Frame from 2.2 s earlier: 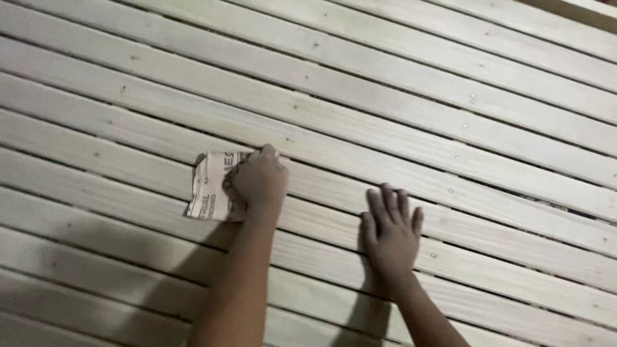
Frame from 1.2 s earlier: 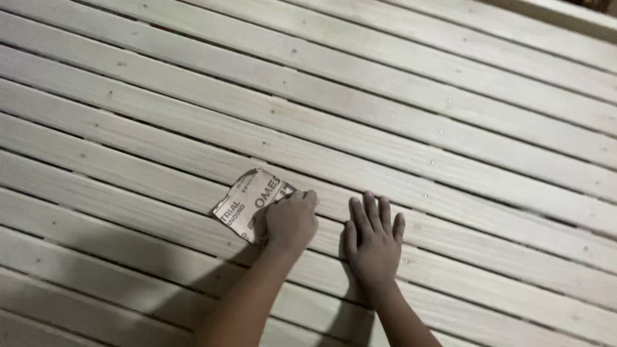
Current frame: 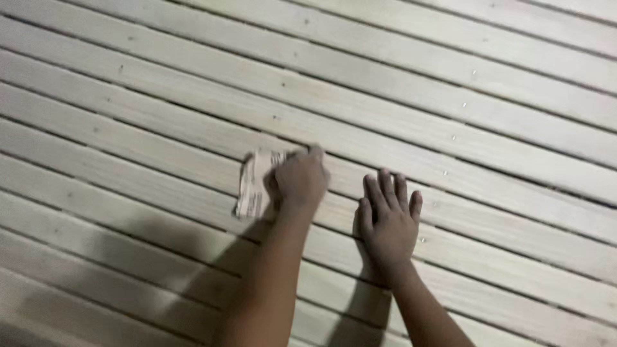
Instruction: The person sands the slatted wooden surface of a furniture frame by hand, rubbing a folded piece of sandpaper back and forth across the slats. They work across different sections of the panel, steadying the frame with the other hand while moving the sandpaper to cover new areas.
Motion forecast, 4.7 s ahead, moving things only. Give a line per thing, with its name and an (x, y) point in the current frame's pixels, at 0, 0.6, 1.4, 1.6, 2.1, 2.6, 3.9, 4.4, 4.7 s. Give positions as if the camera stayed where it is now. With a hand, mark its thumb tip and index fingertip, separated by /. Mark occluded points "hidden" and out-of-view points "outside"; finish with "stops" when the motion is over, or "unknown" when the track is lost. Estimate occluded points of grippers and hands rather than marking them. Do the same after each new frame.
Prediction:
folded sandpaper with printed backing: (270, 183) (270, 174) (376, 249) (369, 240) (353, 233) (303, 224) (541, 322) (404, 236) (507, 299)
left hand: (313, 158)/(310, 152) (324, 169)/(319, 162) (425, 271)/(422, 263) (414, 258)/(410, 257) (409, 242)/(404, 239) (353, 231)/(350, 229) (271, 198)/(257, 187) (226, 192)/(213, 178) (226, 192)/(213, 180)
right hand: (364, 203)/(369, 177) (366, 202)/(369, 176) (475, 271)/(477, 248) (494, 286)/(493, 264) (475, 284)/(486, 264) (477, 285)/(489, 265) (499, 273)/(506, 284) (360, 218)/(367, 221) (458, 244)/(455, 254)

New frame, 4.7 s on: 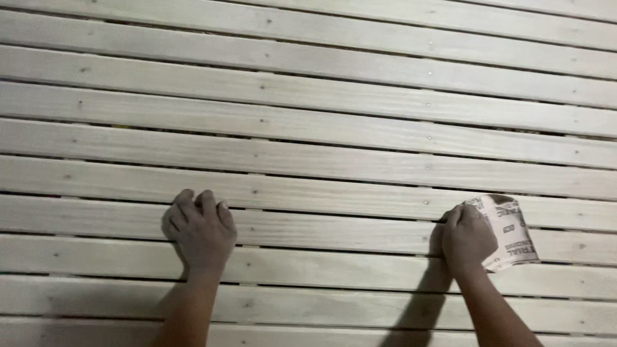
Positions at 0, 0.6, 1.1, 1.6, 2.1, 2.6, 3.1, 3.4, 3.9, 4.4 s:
folded sandpaper with printed backing: (498, 232) (444, 236) (418, 233) (377, 225) (442, 252) (385, 246) (259, 214) (254, 219) (350, 252) (242, 241)
left hand: (222, 206)/(206, 197) (220, 204)/(209, 193) (213, 215)/(204, 194) (199, 223)/(186, 197) (206, 224)/(191, 199) (132, 244)/(126, 215) (127, 245)/(114, 218) (133, 247)/(119, 218) (130, 245)/(120, 219) (121, 239)/(110, 213)
right hand: (447, 198)/(446, 207) (404, 212)/(404, 221) (375, 233)/(377, 230) (324, 231)/(332, 227) (392, 237)/(398, 235) (334, 240)/(339, 237) (217, 233)/(212, 223) (201, 231)/(203, 228) (310, 239)/(319, 249) (211, 274)/(208, 256)

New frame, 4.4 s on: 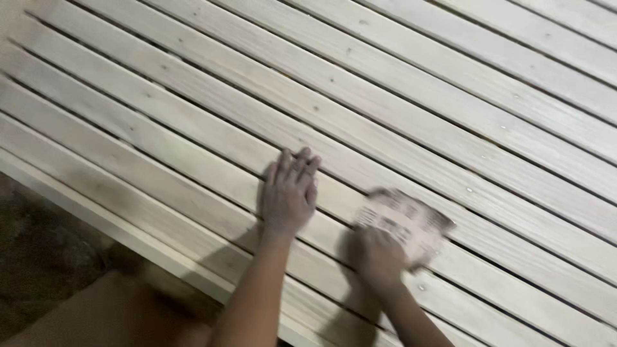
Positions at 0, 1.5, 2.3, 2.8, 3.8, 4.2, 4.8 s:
folded sandpaper with printed backing: (403, 227) (427, 282) (343, 265) (236, 197) (259, 236) (187, 248) (197, 254)
left hand: (316, 180)/(317, 154) (286, 220)/(290, 193) (209, 225)/(215, 200) (170, 207)/(176, 182) (152, 202)/(148, 176) (153, 292)/(176, 244) (205, 276)/(221, 251)
right hand: (361, 244)/(362, 226) (381, 264)/(386, 263) (297, 289)/(303, 281) (197, 227)/(208, 214) (232, 265)/(239, 253) (165, 301)/(183, 302) (230, 251)/(245, 218)

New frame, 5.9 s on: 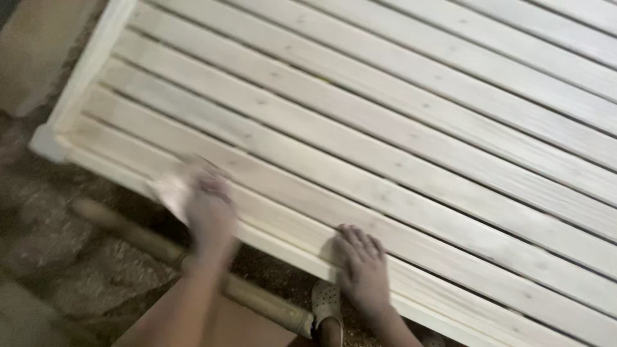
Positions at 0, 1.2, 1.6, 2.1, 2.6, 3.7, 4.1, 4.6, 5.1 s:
folded sandpaper with printed backing: (187, 190) (261, 193) (193, 162) (373, 235) (479, 278) (482, 277) (588, 346) (535, 330) (517, 333)
left hand: (211, 177)/(223, 189) (295, 191)/(283, 168) (226, 159)/(207, 137) (377, 262)/(376, 244) (482, 319)/(492, 303) (474, 326)/(502, 318) outside outside outside
right hand: (345, 267)/(340, 237) (293, 218)/(315, 158) (292, 242)/(319, 176) (488, 292)/(559, 285) (458, 322)/(540, 287) outside outside outside outside

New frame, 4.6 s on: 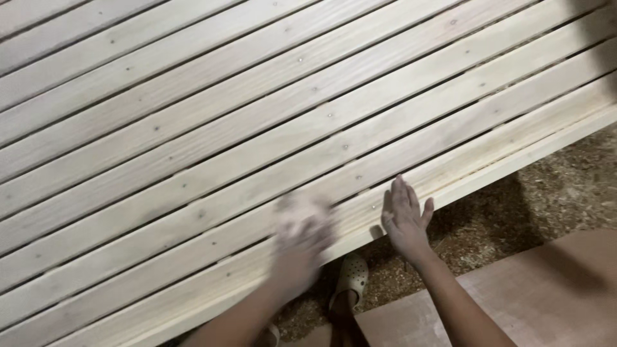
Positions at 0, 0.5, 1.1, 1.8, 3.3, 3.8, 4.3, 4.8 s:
folded sandpaper with printed backing: (305, 222) (292, 240) (302, 233) (282, 232) (224, 273) (151, 323) (128, 336) (329, 218)
left hand: (325, 255)/(334, 235) (292, 275)/(320, 256) (311, 266)/(332, 241) (311, 266)/(309, 244) (257, 275)/(247, 259) (168, 290)/(178, 302) (152, 293)/(161, 310) (380, 228)/(362, 227)
right hand: (375, 210)/(393, 173) (377, 197)/(403, 163) (344, 235)/(346, 205) (310, 244)/(314, 212) (289, 289)/(271, 242) (286, 295)/(268, 246) (364, 246)/(369, 196) (376, 242)/(386, 185)

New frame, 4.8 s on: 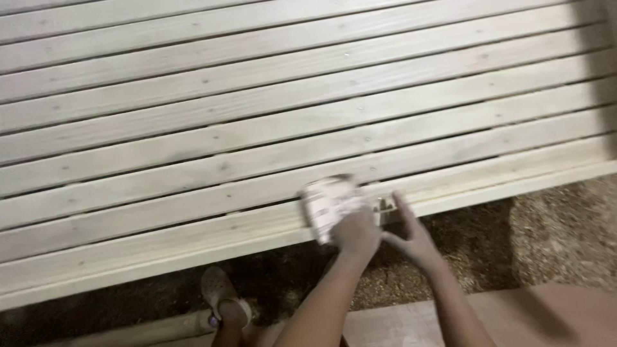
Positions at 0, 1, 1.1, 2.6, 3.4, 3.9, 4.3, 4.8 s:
folded sandpaper with printed backing: (335, 208) (348, 212) (348, 211) (424, 210) (446, 210) (465, 205) (410, 187) (441, 170)
left hand: (380, 228)/(364, 224) (314, 198)/(315, 175) (312, 199)/(313, 175) (410, 169)/(406, 143) (413, 166)/(411, 142) (431, 178)/(422, 129) (393, 228)/(403, 209) (443, 206)/(455, 201)
right hand: (377, 235)/(395, 189) (331, 231)/(329, 212) (331, 236)/(324, 219) (398, 220)/(401, 209) (426, 215)/(414, 209) (440, 204)/(432, 200) (416, 219)/(412, 218) (456, 197)/(476, 177)

